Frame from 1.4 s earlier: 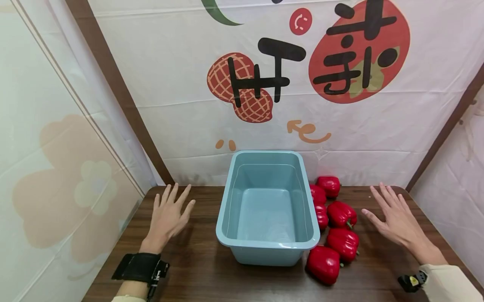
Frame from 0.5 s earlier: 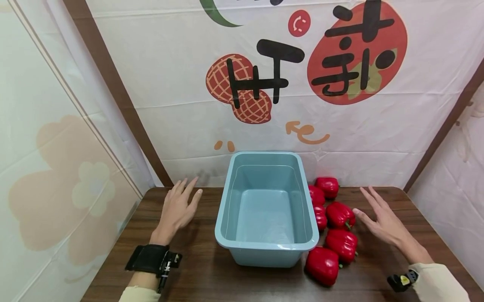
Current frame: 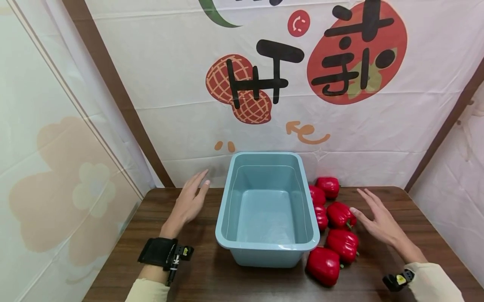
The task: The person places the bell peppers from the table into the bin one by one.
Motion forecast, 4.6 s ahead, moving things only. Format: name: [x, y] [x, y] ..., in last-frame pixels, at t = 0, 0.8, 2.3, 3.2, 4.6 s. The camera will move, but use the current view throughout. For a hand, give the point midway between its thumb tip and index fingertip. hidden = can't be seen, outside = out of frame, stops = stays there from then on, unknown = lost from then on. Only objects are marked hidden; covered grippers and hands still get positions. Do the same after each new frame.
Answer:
left hand: [199, 175] [216, 166] [228, 168] [221, 167] [224, 169]
right hand: [344, 199] [340, 200] [332, 197] [331, 198] [325, 203]

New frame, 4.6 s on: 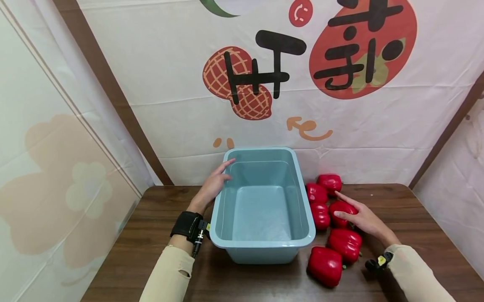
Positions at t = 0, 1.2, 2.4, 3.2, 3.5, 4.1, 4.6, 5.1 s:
red bell pepper: [343, 214] [343, 214] [347, 210] [353, 208] [355, 207] [357, 204] [357, 200] [353, 196]
right hand: [327, 202] [324, 207] [329, 201] [335, 198] [337, 197] [340, 194] [341, 190] [336, 186]

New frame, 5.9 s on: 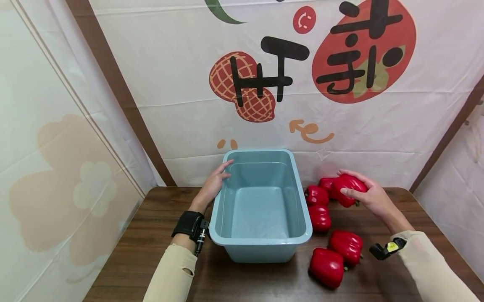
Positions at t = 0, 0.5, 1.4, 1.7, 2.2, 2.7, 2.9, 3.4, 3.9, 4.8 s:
red bell pepper: [349, 190] [343, 182] [335, 174] [332, 172] [324, 170] [316, 170] [313, 170] [308, 169] [303, 170] [293, 171]
right hand: [332, 180] [326, 172] [318, 163] [316, 162] [309, 160] [300, 161] [297, 161] [292, 161] [287, 160] [277, 162]

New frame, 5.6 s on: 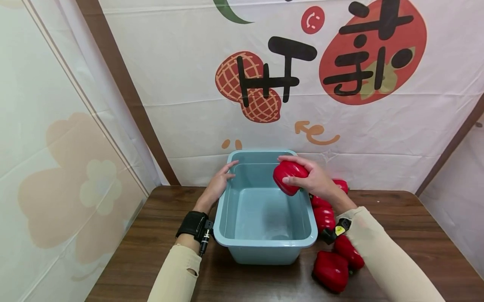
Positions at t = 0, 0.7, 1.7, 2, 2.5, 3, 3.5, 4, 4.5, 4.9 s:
red bell pepper: [290, 177] [283, 184] [280, 191] [280, 192] [274, 220] stops
right hand: [272, 170] [265, 178] [260, 188] [260, 191] [259, 191] [263, 186] [279, 176] [312, 179] [324, 193] [330, 204]

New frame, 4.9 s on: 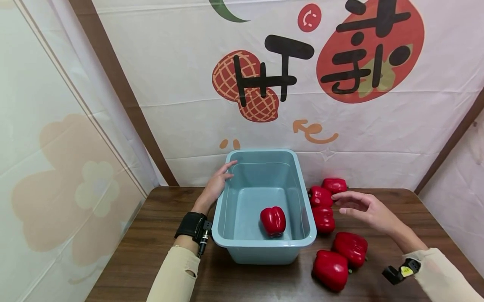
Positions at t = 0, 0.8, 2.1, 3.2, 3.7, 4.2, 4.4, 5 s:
right hand: [328, 203] [334, 221] [331, 235] [331, 238] [333, 239] [333, 237] [333, 236] [335, 231]

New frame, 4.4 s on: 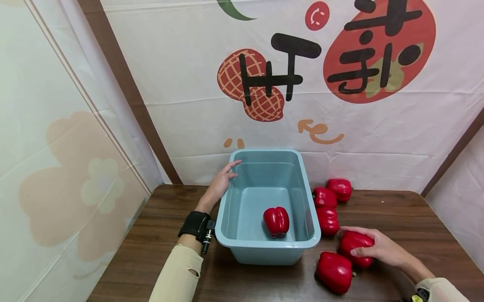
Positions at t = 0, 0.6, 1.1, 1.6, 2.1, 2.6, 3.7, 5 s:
red bell pepper: [357, 248] [359, 245] [358, 242] [357, 237] [359, 231] [356, 227] [355, 217] [354, 205]
right hand: [338, 237] [340, 232] [339, 230] [339, 224] [339, 219] [337, 216] [335, 208] [334, 197]

